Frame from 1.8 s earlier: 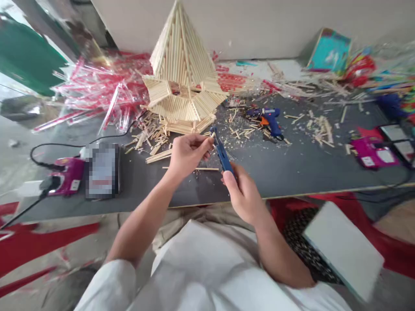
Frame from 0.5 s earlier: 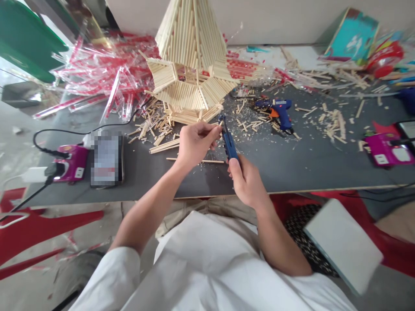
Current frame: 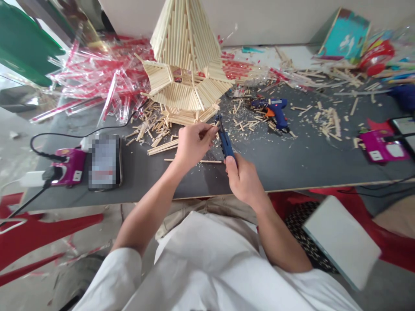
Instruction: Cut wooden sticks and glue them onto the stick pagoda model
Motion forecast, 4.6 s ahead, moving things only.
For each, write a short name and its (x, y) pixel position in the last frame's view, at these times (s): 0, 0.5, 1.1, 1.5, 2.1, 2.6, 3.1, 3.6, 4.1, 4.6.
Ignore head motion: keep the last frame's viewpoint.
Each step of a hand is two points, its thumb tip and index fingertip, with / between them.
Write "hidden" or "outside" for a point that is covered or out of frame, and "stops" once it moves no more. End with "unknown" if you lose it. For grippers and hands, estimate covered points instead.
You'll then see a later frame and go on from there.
blue cutting pliers: (226, 143) (223, 146) (222, 146) (222, 144) (238, 138) (247, 149) (244, 151) stops
blue hot glue gun: (276, 110) (276, 110) (276, 110) (276, 110) (276, 110) (276, 110) (274, 106) (274, 105) (296, 54) (246, 84)
short wooden stick: (215, 125) (211, 125) (211, 126) (212, 124) (209, 125) (202, 134) (193, 128) (194, 130) (188, 123) (188, 125)
left hand: (218, 127)/(215, 137) (219, 133)/(210, 144) (214, 131)/(211, 144) (216, 131)/(213, 142) (212, 126)/(212, 143) (207, 137)/(200, 157) (195, 131)/(196, 145) (193, 135)/(202, 142) (190, 125)/(193, 134) (187, 128)/(190, 135)
right hand: (227, 157)/(227, 168) (225, 158)/(227, 169) (225, 159)/(227, 170) (226, 158)/(226, 170) (237, 152)/(240, 158) (240, 158)/(264, 144) (270, 111)/(282, 110) (263, 118)/(276, 114) (272, 70)/(286, 58) (235, 103)/(243, 88)

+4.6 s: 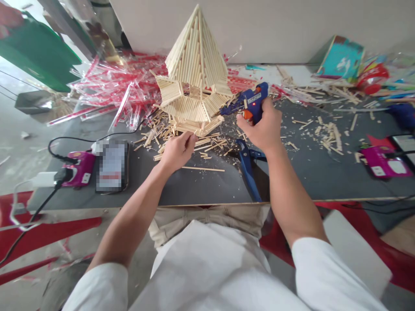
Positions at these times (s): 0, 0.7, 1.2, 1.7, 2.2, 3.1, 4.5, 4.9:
blue hot glue gun: (251, 100) (248, 103) (247, 102) (248, 104) (247, 106) (243, 106) (250, 97) (249, 98)
right hand: (240, 116)/(248, 102) (233, 123)/(244, 107) (232, 123)/(245, 104) (234, 121)/(244, 109) (233, 121)/(244, 116) (228, 124)/(240, 114) (244, 109)/(248, 104) (243, 110)/(247, 103)

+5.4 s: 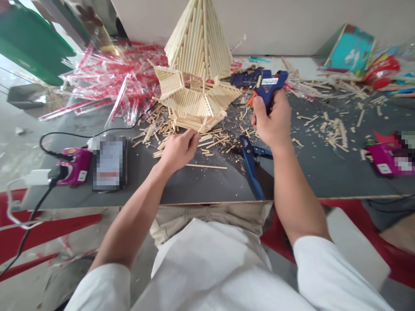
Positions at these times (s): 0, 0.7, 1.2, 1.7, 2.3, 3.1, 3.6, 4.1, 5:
blue hot glue gun: (267, 85) (249, 89) (236, 97) (236, 97) (226, 98) (256, 90) (255, 95) stops
right hand: (258, 99)/(257, 92) (240, 107)/(247, 101) (230, 112)/(236, 102) (228, 114)/(236, 102) (225, 111)/(229, 104) (243, 110)/(252, 95) (242, 110)/(251, 106) (243, 111)/(249, 106) (245, 109)/(251, 103)

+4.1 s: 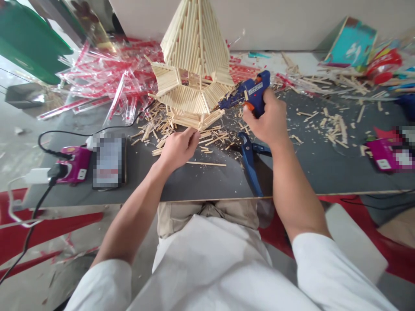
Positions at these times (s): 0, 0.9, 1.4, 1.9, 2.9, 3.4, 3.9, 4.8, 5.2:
blue hot glue gun: (253, 92) (254, 91) (268, 85) (273, 111) (276, 115) stops
short wooden stick: hidden hidden hidden hidden (203, 134) (203, 133) (203, 133) (211, 111) (211, 111)
left hand: (198, 135)/(197, 141) (198, 135)/(197, 140) (198, 135)/(197, 140) (200, 136)/(204, 136) (204, 142)/(203, 147) (202, 136)/(203, 133) (198, 132)/(199, 133) stops
right hand: (241, 108)/(248, 102) (244, 105)/(250, 100) (241, 107)/(258, 88) (272, 112)/(280, 119) (204, 140)/(204, 137) (205, 138)/(206, 137) (205, 135)/(205, 134) (220, 116)/(211, 109) (220, 116)/(211, 108)

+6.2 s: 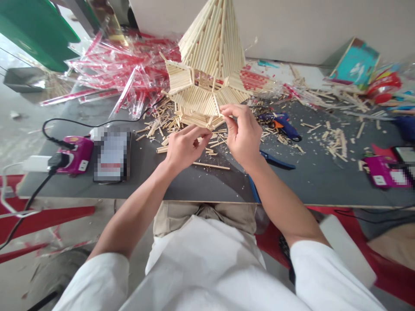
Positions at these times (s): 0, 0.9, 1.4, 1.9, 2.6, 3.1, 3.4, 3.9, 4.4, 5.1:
left hand: (209, 136)/(210, 136) (207, 135)/(210, 136) (208, 136)/(210, 136) (207, 136)/(210, 136) (208, 136)/(211, 137) (207, 136)/(210, 136) (207, 137)/(210, 137) (208, 137)/(210, 137) (207, 135)/(208, 117) (209, 139)/(213, 115)

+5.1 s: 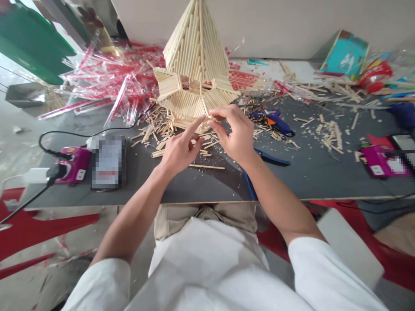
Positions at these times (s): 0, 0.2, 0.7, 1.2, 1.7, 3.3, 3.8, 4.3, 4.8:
wooden stick pagoda model: (196, 76) (196, 76) (196, 76) (196, 76) (196, 76) (194, 75) (195, 75) (194, 75) (205, 80)
left hand: (200, 141)/(203, 118) (200, 141)/(203, 118) (200, 141)/(202, 117) (200, 142)/(202, 116) (200, 142)/(200, 117) (199, 101)/(195, 105) (202, 106)/(200, 103) (199, 118)/(196, 112) (207, 128)/(202, 110)
right hand: (214, 123)/(209, 115) (214, 120)/(208, 116) (212, 120)/(207, 116) (210, 123)/(207, 115) (214, 123)/(215, 113) (213, 113)/(214, 120) (213, 119)/(216, 126) (211, 146)/(214, 132) (209, 147)/(215, 137)

